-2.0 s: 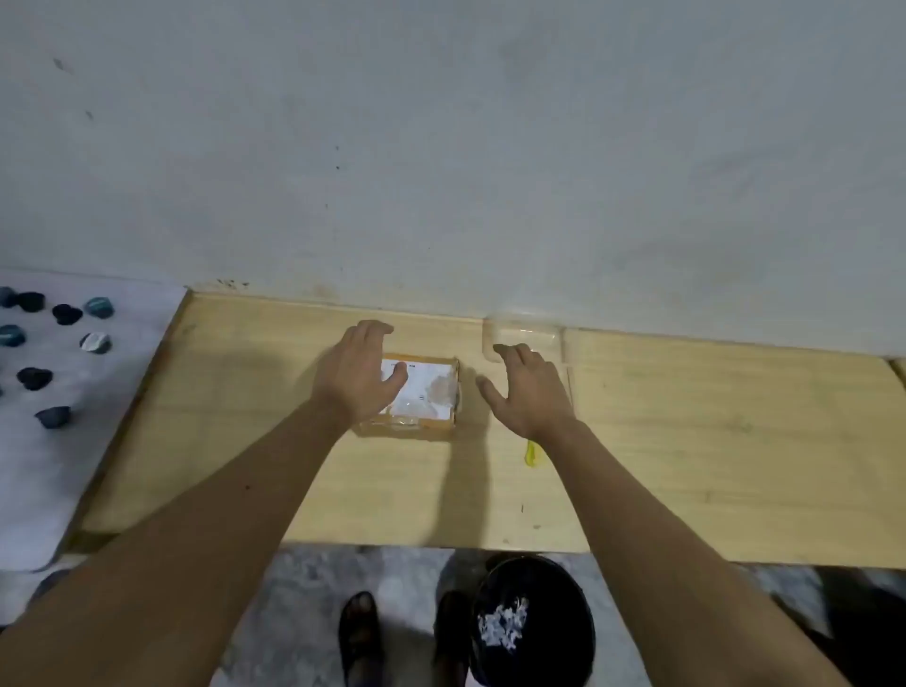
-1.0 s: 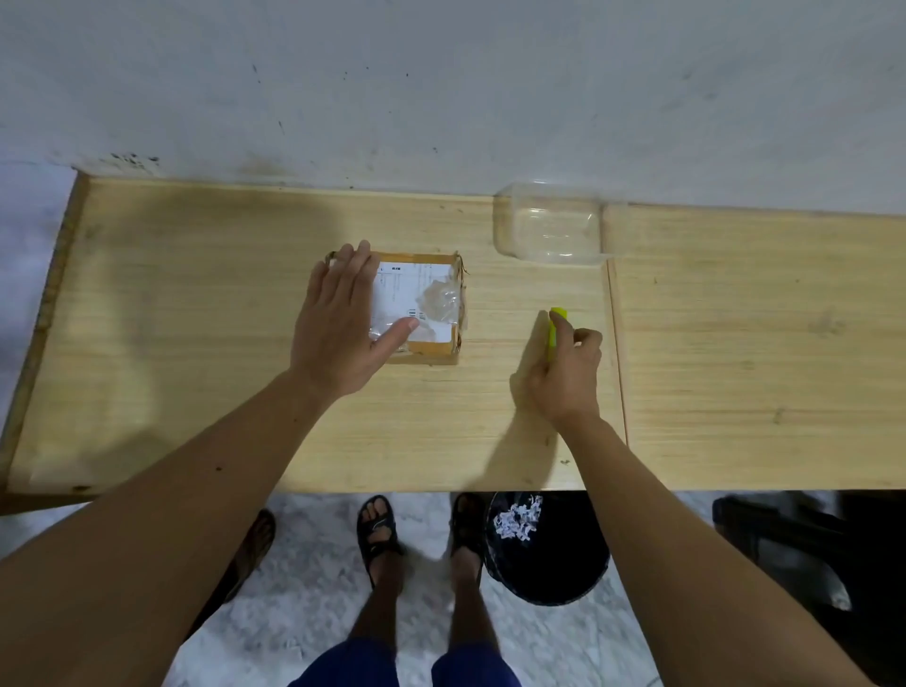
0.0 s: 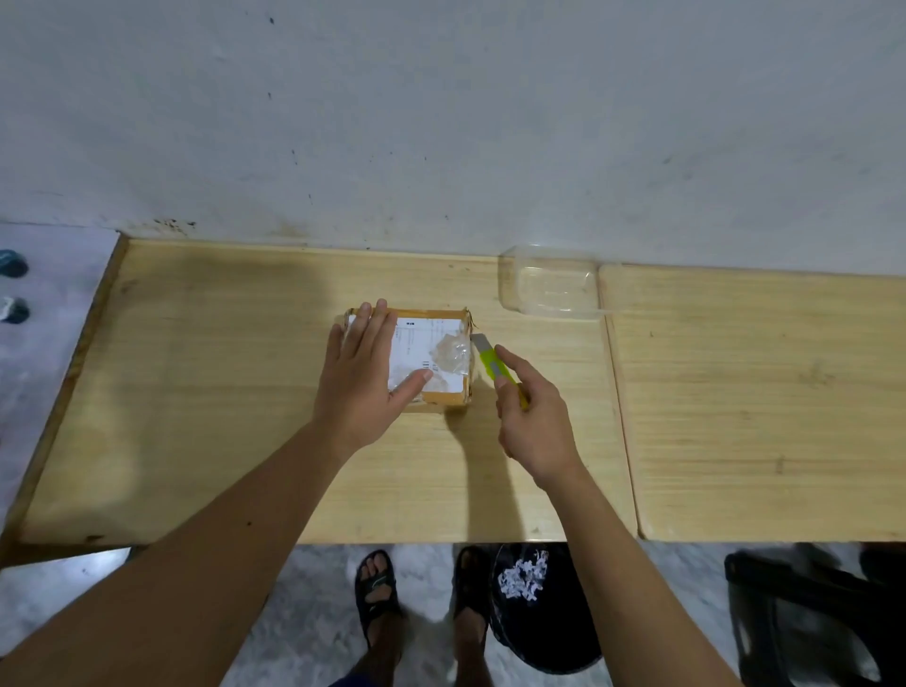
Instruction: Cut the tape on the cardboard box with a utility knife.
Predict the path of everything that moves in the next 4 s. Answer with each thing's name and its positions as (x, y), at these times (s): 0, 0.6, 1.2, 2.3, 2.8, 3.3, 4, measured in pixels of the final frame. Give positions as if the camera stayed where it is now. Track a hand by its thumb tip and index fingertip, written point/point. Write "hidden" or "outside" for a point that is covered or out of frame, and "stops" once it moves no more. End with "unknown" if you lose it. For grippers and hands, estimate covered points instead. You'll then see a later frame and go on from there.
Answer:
cardboard box with white label: (411, 358) (411, 354) (411, 355) (487, 347) (507, 350) stops
yellow-green utility knife: (501, 374) (495, 376) (494, 412) (551, 416) (568, 412) (568, 408) (545, 452)
left hand: (423, 368)/(386, 314) (429, 366)/(386, 314) (427, 361)/(385, 313) (496, 363)/(479, 301) (510, 368)/(485, 310) (518, 372)/(482, 324) (520, 370)/(481, 319)
right hand: (503, 376)/(496, 347) (499, 378)/(485, 344) (507, 422)/(485, 379) (554, 424)/(553, 387) (567, 418)/(570, 385) (565, 411)/(568, 378) (544, 450)/(543, 414)

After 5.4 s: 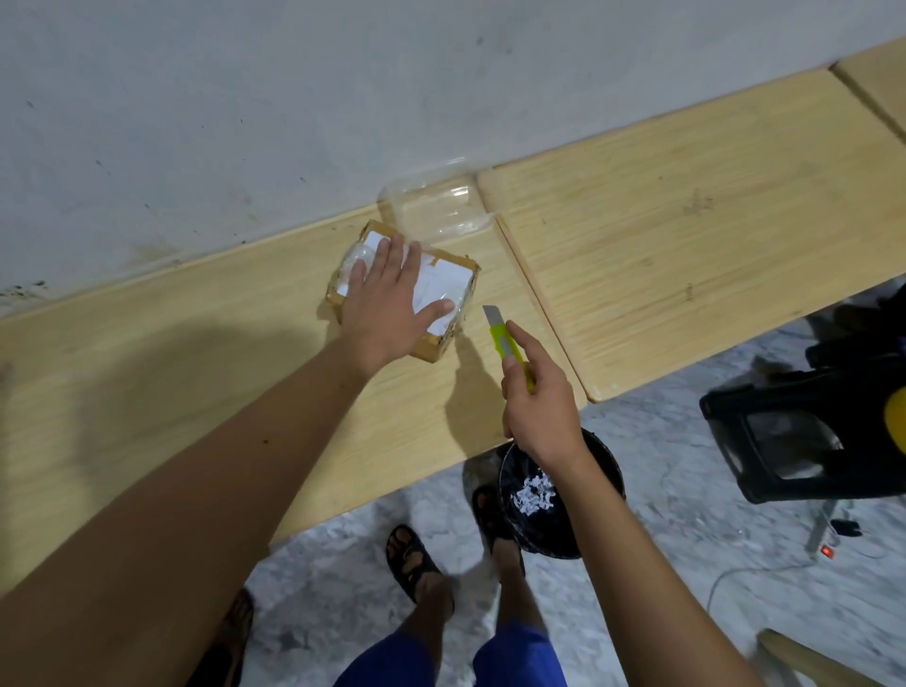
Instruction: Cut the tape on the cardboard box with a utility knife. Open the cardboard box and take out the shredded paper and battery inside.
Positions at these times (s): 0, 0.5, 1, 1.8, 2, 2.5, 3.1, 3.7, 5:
yellow-green utility knife: (508, 348) (494, 334) (490, 322) (485, 360) (487, 357) (486, 318) (491, 357) (518, 305) (573, 276)
left hand: (449, 296)/(413, 241) (429, 324)/(402, 244) (422, 337)/(395, 261) (429, 335)/(397, 254) (433, 336)/(396, 250) (431, 333)/(394, 248) (432, 328)/(393, 245) (433, 328)/(395, 245) (425, 338)/(390, 252)
right hand: (514, 355)/(506, 321) (500, 339)/(496, 308) (492, 326)/(490, 296) (487, 364)/(483, 333) (492, 361)/(487, 330) (488, 322)/(484, 293) (501, 365)/(492, 329) (510, 330)/(511, 245) (557, 279)/(578, 266)

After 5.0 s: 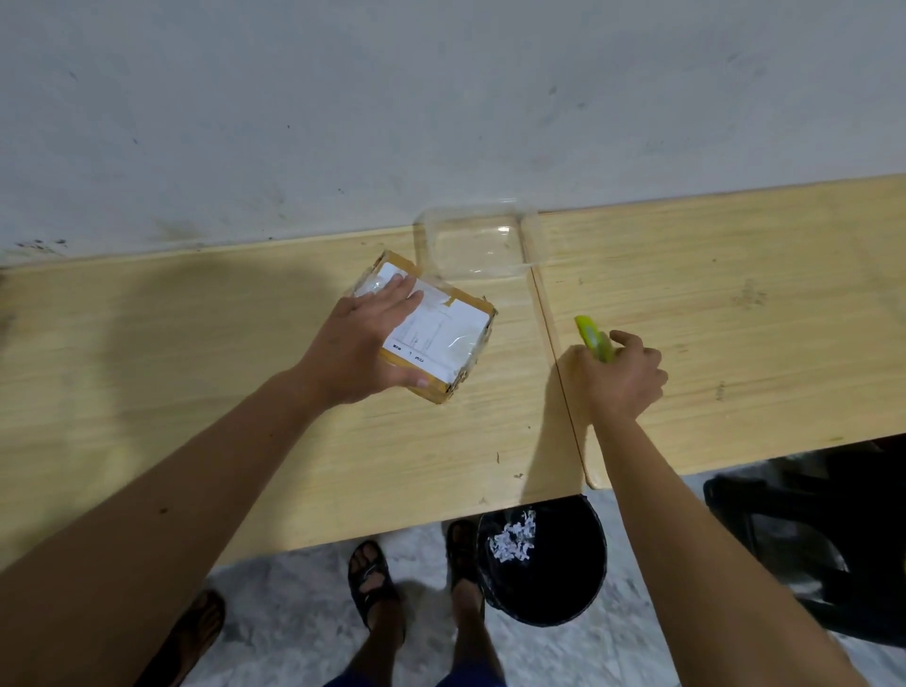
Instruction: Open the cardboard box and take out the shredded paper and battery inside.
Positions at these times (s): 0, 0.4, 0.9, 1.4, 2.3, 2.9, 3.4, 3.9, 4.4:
cardboard box with white label: (422, 326) (413, 325) (347, 300) (264, 298) (287, 289) stops
left hand: (428, 387)/(412, 289) (457, 397)/(338, 298) (314, 366)/(263, 317) (205, 344)/(193, 311) (270, 342)/(220, 286) (190, 243)/(214, 300) (216, 242)/(217, 288) (219, 244)/(214, 296) (220, 274)/(208, 278)
right hand: (581, 349)/(607, 339) (479, 305)/(467, 297) (401, 332)/(399, 324) (280, 368)/(274, 350) (329, 310)/(341, 255) (329, 229)/(346, 221) (313, 197)/(345, 231) (321, 208)/(357, 239) (317, 255)/(327, 228)

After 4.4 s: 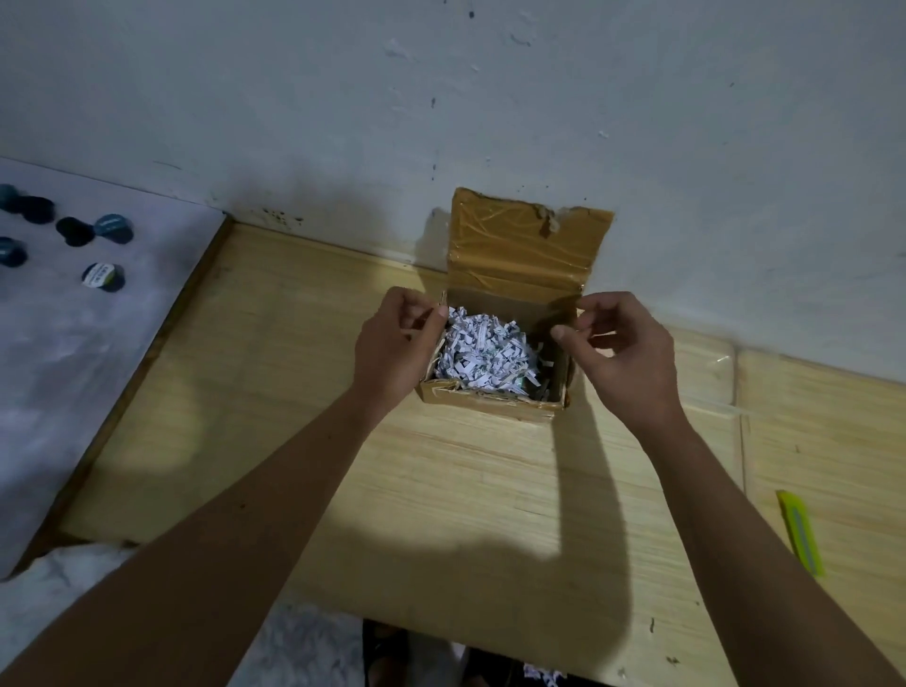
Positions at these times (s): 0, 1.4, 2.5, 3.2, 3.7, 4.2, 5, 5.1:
bunch of white shredded paper: (488, 354) (473, 336) (605, 478) (605, 485) (616, 488) (621, 497) (607, 529) (607, 529)
green battery pack: hidden hidden (622, 497) (619, 508) (617, 516) stops
left hand: (442, 310)/(427, 308) (444, 317)/(445, 269) (439, 322)/(449, 275) stops
right hand: (556, 333)/(576, 309) (496, 380)/(497, 337) (637, 536)/(630, 474) (619, 519)/(618, 465) (636, 472)/(650, 475) (637, 464)/(643, 449) (510, 421)/(507, 379) (509, 411)/(502, 394)

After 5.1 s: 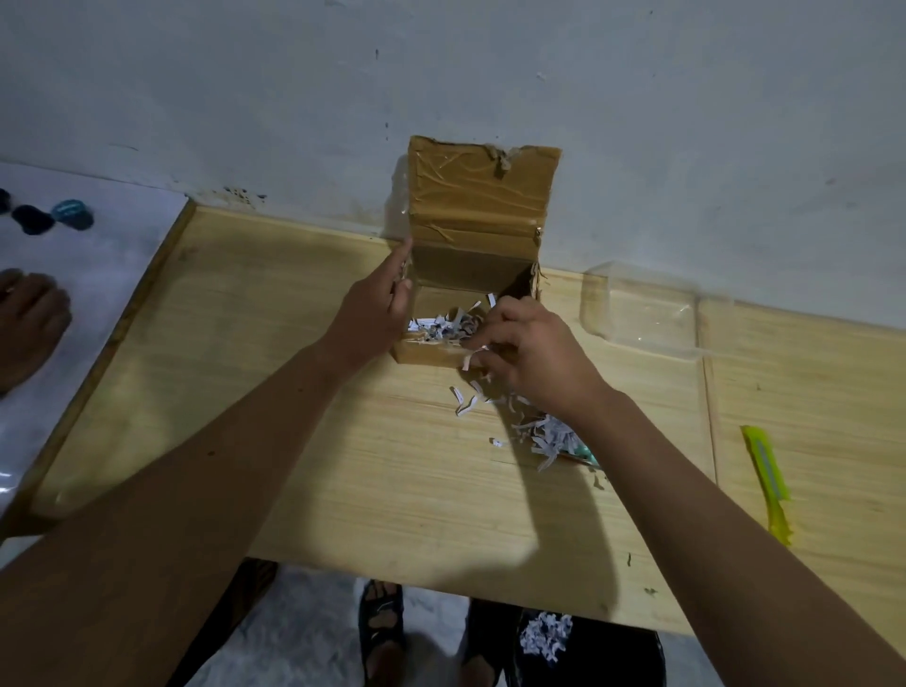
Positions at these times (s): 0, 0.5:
right hand: (477, 361)/(470, 345) (589, 388)/(587, 381)

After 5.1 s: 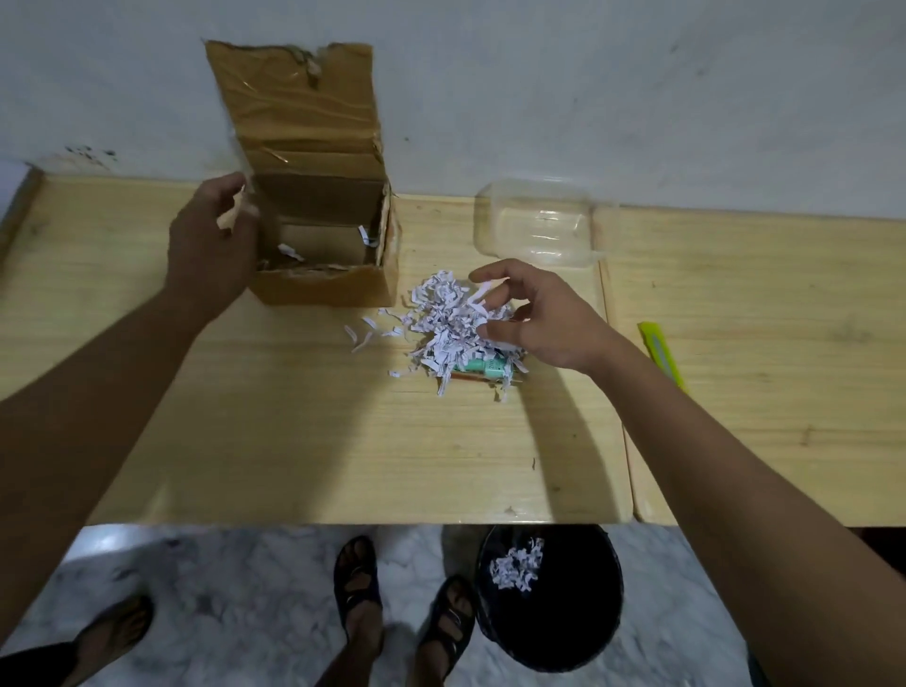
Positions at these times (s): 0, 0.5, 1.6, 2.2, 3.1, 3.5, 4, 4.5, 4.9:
bunch of white shredded paper: (456, 329) (460, 330) (468, 321) (466, 305) (474, 310) (472, 308) (473, 311) (475, 309) (466, 308)
green battery pack: (484, 370) (484, 370) (484, 370) (484, 370) (477, 377) (521, 357) (581, 291) stops
left hand: (251, 200)/(243, 178) (411, 269)/(420, 234) (468, 335)/(464, 300) (471, 298)/(465, 293) (476, 294)/(455, 278) (474, 292)/(450, 276) (475, 294)/(454, 282) (475, 290)/(452, 275) (467, 303)/(440, 273)
right hand: (481, 330)/(474, 287) (496, 324)/(481, 301) (483, 358)/(497, 321) (486, 317)/(495, 296) (493, 398)/(496, 361) (548, 374)/(540, 339) (601, 311)/(605, 281) (570, 309)/(567, 288) (499, 362)/(496, 336)

